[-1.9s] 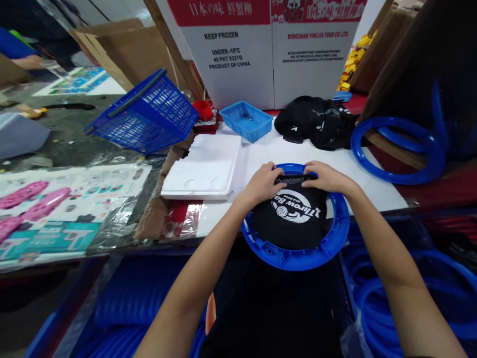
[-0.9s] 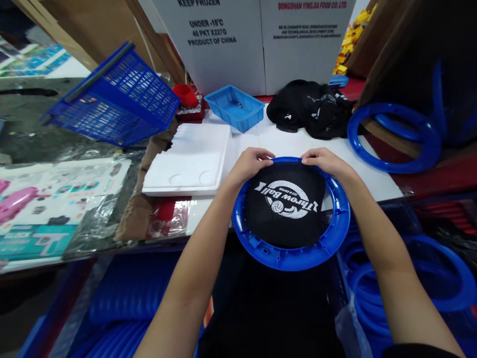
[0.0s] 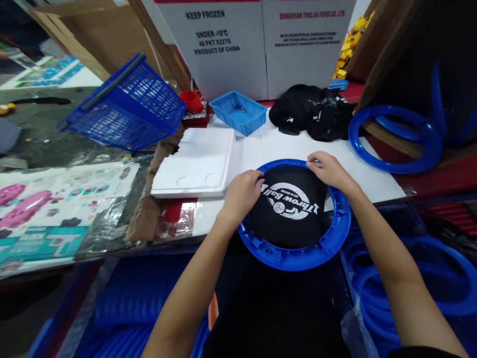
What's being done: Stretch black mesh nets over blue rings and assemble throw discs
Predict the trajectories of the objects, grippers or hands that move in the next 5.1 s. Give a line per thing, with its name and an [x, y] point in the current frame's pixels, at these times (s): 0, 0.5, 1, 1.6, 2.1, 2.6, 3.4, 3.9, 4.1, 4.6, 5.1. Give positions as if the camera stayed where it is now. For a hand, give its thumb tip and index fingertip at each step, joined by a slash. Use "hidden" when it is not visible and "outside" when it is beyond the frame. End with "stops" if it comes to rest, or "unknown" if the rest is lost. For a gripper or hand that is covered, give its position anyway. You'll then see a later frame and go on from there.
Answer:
black Throw Ball mesh net: [289, 206] [289, 212] [290, 213] [286, 211] [286, 211] [288, 210] [288, 209] [287, 208] [288, 206] [290, 217] [291, 213]
left hand: [262, 179]/[266, 177] [274, 172]/[276, 174] [283, 168]/[286, 166] [276, 167]/[278, 168] [274, 167]/[280, 169] [283, 170]/[283, 172] [272, 171]/[273, 171] [276, 167]/[284, 163] [263, 172]/[275, 162] [273, 193]/[269, 184] [271, 175]/[268, 175]
right hand: [309, 164]/[308, 166] [313, 178]/[309, 175] [288, 168]/[287, 170] [287, 166]/[286, 168] [288, 167]/[286, 169] [287, 167]/[287, 169] [306, 185]/[306, 184] [301, 180]/[302, 179] [308, 184]/[312, 184] [316, 184]/[317, 184] [317, 174]/[317, 177]

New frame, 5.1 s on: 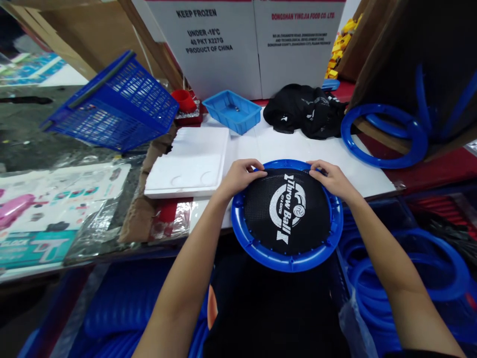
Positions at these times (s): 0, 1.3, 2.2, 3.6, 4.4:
blue base ring with pegs: [287, 215] [285, 221] [286, 223] [285, 228] [285, 229]
black Throw Ball mesh net: [287, 210] [285, 217] [286, 219] [285, 221] [285, 223]
right hand: [311, 171]/[311, 173] [309, 181]/[311, 181] [311, 177]/[310, 181] [297, 176]/[297, 177] [297, 175]/[299, 178]

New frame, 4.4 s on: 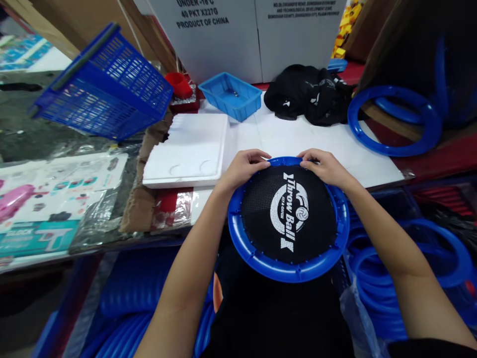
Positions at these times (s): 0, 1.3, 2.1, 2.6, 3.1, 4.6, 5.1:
blue base ring with pegs: [288, 219] [289, 219] [289, 222] [289, 222] [289, 222] [294, 196] [296, 210]
black Throw Ball mesh net: [288, 213] [289, 213] [290, 214] [290, 214] [289, 214] [293, 191] [296, 206]
left hand: [273, 165]/[272, 160] [280, 176]/[286, 171] [281, 167]/[281, 164] [279, 163]/[279, 158] [277, 167]/[276, 166] [251, 174]/[254, 172] [291, 174]/[288, 166]
right hand: [301, 164]/[303, 167] [292, 164]/[291, 167] [289, 166]/[290, 166] [289, 163]/[288, 164] [291, 164]/[289, 166] [320, 187]/[321, 177] [310, 175]/[311, 171]

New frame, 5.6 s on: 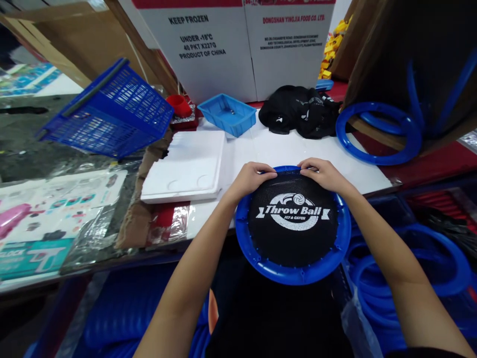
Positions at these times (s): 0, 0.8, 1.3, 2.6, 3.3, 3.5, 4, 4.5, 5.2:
left hand: [278, 174]/[278, 176] [278, 171]/[278, 168] [276, 173]/[278, 171] [284, 189]/[288, 179] [289, 178]/[290, 179] [286, 174]/[289, 175] [282, 176]/[285, 175] [276, 177]/[286, 179] [277, 183]/[283, 183]
right hand: [301, 171]/[301, 173] [301, 171]/[303, 173] [303, 170]/[301, 174] [294, 189]/[286, 183] [295, 177]/[293, 178] [292, 172]/[291, 174] [292, 174]/[293, 177] [290, 174]/[292, 177] [288, 177]/[287, 179]

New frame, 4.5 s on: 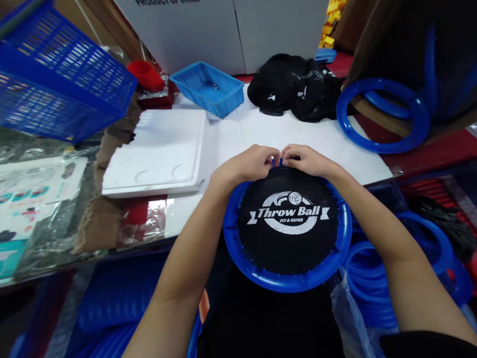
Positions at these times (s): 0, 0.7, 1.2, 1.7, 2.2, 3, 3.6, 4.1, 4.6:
blue base ring with pegs: [288, 225] [288, 227] [288, 226] [292, 228] [276, 203] [270, 206] [274, 204] [280, 198] [282, 197]
black Throw Ball mesh net: [288, 219] [289, 220] [289, 220] [290, 221] [278, 199] [271, 200] [275, 197] [280, 190] [283, 185]
smooth blue cover ring: [382, 115] [382, 115] [382, 115] [382, 115] [382, 115] [382, 115] [431, 70] [285, 192] [284, 192]
left hand: [267, 167]/[277, 168] [267, 174]/[274, 173] [267, 171]/[269, 173] [262, 177]/[267, 175] [292, 212]/[290, 182] [242, 253]/[233, 242] [279, 242]/[270, 229] [277, 239]/[274, 239] [288, 252]/[276, 224]
right hand: [282, 163]/[284, 166] [280, 166]/[279, 168] [279, 166]/[283, 168] [282, 170]/[281, 170] [285, 153]/[280, 152] [344, 145]/[353, 128] [473, 159]/[469, 148] [335, 210]/[355, 181] [325, 219]/[317, 195]

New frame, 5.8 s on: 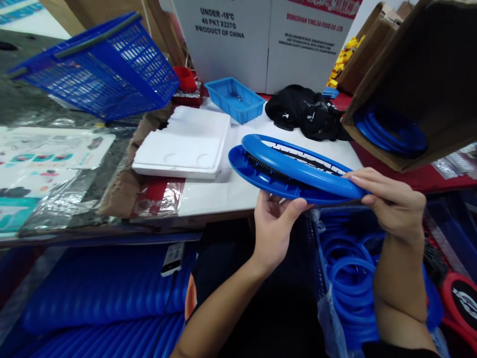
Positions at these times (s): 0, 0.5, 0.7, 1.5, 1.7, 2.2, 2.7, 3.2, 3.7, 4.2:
blue base ring with pegs: [292, 179] [295, 177] [295, 178] [293, 176] [287, 178] [283, 186] [275, 195] [271, 192] [276, 189] [288, 183]
black Throw Ball mesh net: [292, 172] [297, 166] [296, 165] [293, 165] [287, 169] [285, 184] [279, 193] [276, 193] [279, 186] [288, 173]
smooth blue cover ring: [304, 167] [296, 169] [296, 170] [294, 169] [288, 174] [283, 185] [275, 194] [272, 189] [276, 187] [288, 179]
left hand: [304, 198]/[289, 182] [305, 201]/[289, 185] [307, 199]/[291, 182] [303, 198]/[290, 186] [282, 196]/[279, 189] [280, 217]/[271, 215] [270, 227]/[261, 217] [268, 229]/[258, 219] [267, 217]/[260, 209] [291, 216]/[279, 200]
right hand: [357, 198]/[357, 179] [351, 205]/[350, 188] [353, 205]/[348, 186] [350, 207]/[345, 190] [329, 214]/[319, 202] [323, 221]/[332, 204] [326, 208]/[319, 205] [322, 215]/[317, 208] [325, 210]/[341, 195] [311, 217]/[295, 199]

